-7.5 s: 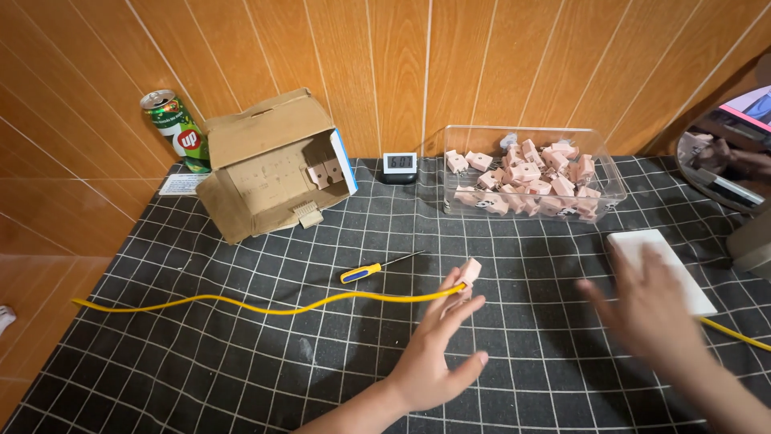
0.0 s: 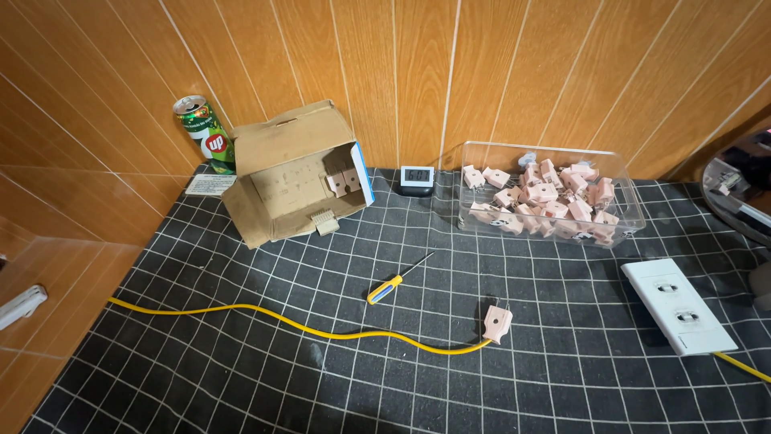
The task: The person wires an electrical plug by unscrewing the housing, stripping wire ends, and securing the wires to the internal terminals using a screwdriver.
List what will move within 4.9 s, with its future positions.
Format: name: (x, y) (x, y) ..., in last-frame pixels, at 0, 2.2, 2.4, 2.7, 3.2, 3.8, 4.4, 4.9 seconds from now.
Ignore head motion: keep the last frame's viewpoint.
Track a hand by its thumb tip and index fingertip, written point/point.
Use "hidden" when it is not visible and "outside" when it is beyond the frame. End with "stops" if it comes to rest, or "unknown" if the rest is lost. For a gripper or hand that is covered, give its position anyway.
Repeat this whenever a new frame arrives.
pink plug housing: (496, 322) (496, 322) (496, 322) (496, 322) (502, 312) (536, 311) (525, 313) (525, 312)
yellow cable: (304, 329) (304, 329) (304, 329) (304, 329) (301, 351) (323, 337) (320, 332) (319, 324)
yellow and blue screwdriver: (395, 282) (395, 282) (395, 282) (395, 282) (395, 282) (447, 321) (453, 318) (451, 307)

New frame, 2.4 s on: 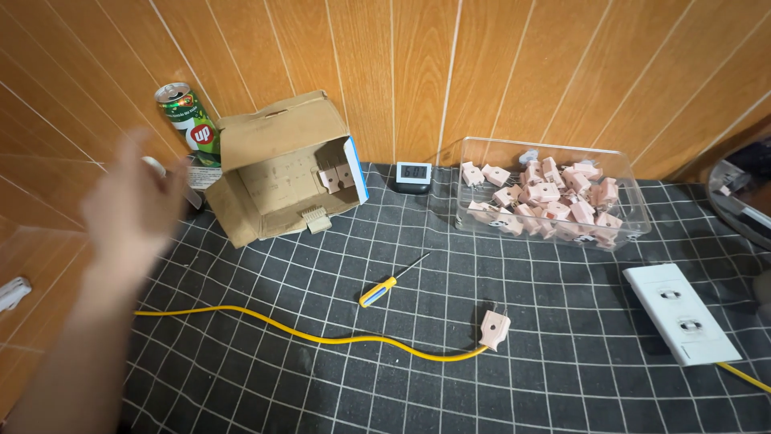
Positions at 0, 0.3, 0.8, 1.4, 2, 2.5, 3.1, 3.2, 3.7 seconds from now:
pink plug housing: (494, 328) (494, 328) (510, 302) (549, 301) (536, 303) (533, 302) (530, 302) (532, 298) (527, 304)
yellow cable: (301, 335) (301, 335) (307, 340) (333, 325) (329, 320) (327, 313) stops
yellow and blue screwdriver: (389, 283) (389, 283) (389, 283) (454, 311) (460, 307) (458, 296) (451, 303) stops
left hand: (189, 169)/(161, 166) (437, 340)/(428, 322) (478, 336)/(468, 328) (442, 320)/(443, 298) (435, 317)/(467, 309) (443, 305)/(458, 286) (444, 298)/(441, 306) (442, 306)/(458, 277) (440, 294)/(448, 289)

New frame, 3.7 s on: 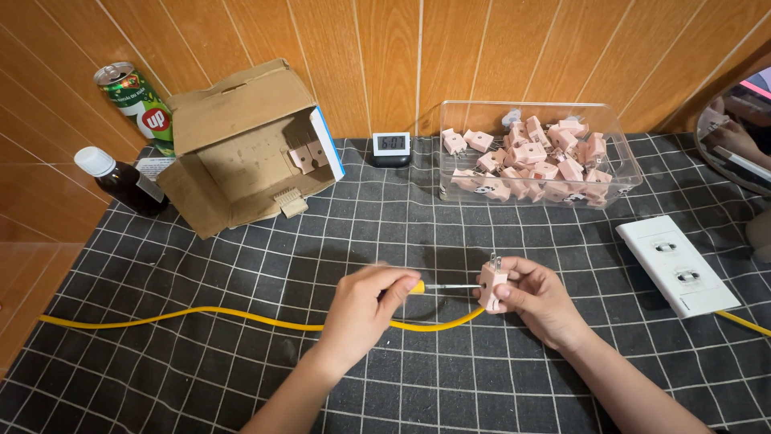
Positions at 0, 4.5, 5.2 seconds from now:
yellow and blue screwdriver: (417, 287) (411, 290) (428, 325)
left hand: (412, 282)/(421, 276) (415, 304)/(411, 284) (438, 331)/(434, 312)
right hand: (500, 291)/(494, 268) (707, 398)/(704, 386) (485, 273)/(502, 292)

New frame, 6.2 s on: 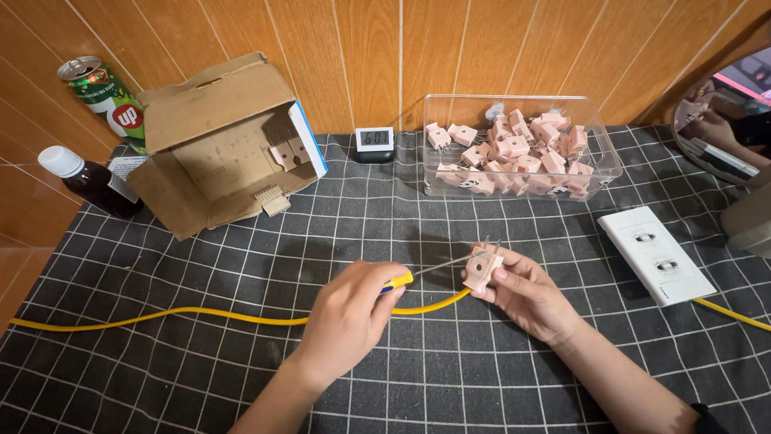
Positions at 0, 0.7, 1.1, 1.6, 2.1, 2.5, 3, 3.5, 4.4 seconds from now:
pink plug housing: (482, 269) (482, 276) (485, 270) (483, 275) (492, 273) (493, 270) (526, 237) (503, 253) (508, 251)
yellow and blue screwdriver: (405, 278) (413, 282) (410, 280) (409, 287) (411, 292) (421, 312) (442, 339) (441, 333) (415, 286)
left hand: (401, 288)/(403, 275) (399, 290)/(417, 280) (404, 289)/(418, 270) (404, 285)/(410, 282) (404, 283)/(407, 286) (421, 317)/(417, 309) (426, 337)/(427, 327) (426, 337)/(430, 320) (414, 288)/(419, 277)
right hand: (493, 273)/(471, 248) (489, 287)/(480, 256) (493, 283)/(490, 248) (487, 286)/(483, 256) (485, 284)/(473, 256) (494, 273)/(474, 256) (531, 241)/(520, 221) (500, 265)/(501, 232) (499, 274)/(497, 261)

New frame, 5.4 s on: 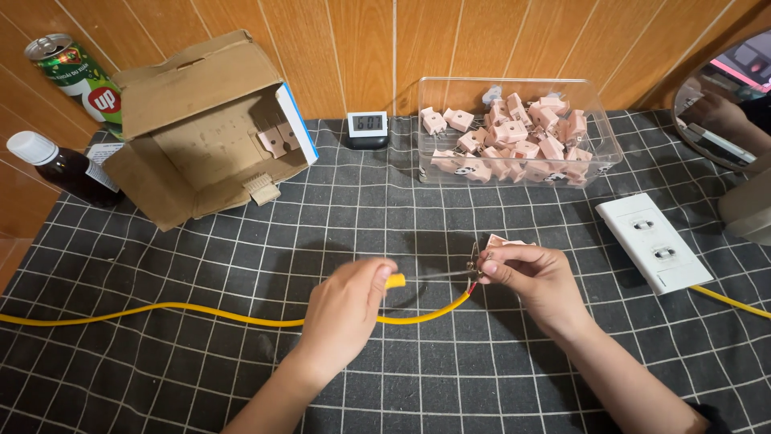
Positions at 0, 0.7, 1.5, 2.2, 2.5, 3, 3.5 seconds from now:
yellow and blue screwdriver: (396, 281) (421, 331) (404, 280) (407, 282) (408, 287) (401, 288) (429, 325)
left hand: (384, 270)/(390, 273) (410, 331)/(417, 317) (397, 283)/(407, 271) (396, 284)/(410, 274) (400, 291)/(407, 281) (389, 272)/(393, 286) (412, 321)/(410, 310)

